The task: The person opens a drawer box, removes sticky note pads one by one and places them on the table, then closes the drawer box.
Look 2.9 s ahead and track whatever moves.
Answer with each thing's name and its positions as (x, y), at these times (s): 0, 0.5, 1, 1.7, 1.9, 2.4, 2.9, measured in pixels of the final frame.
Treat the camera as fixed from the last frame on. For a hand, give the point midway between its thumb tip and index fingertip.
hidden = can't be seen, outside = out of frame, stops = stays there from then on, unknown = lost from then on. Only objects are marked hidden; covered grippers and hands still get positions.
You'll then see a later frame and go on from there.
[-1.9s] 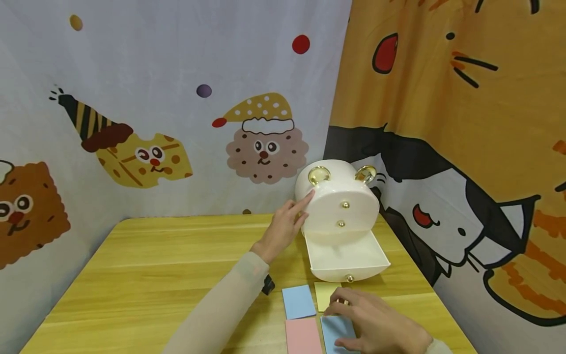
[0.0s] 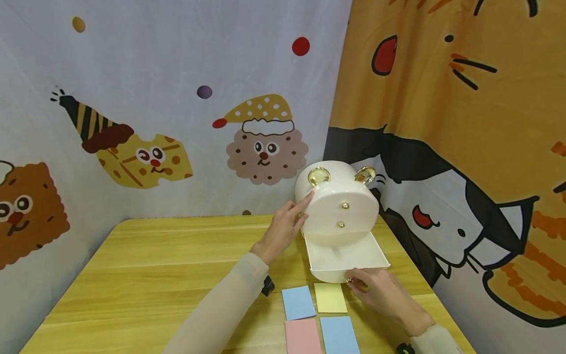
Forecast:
white drawer with gold knob: (347, 261) (346, 255) (344, 249) (340, 243) (339, 241) (336, 239) (334, 238)
right hand: (350, 285) (349, 278) (346, 270) (342, 257) (341, 253) (340, 247) (337, 244)

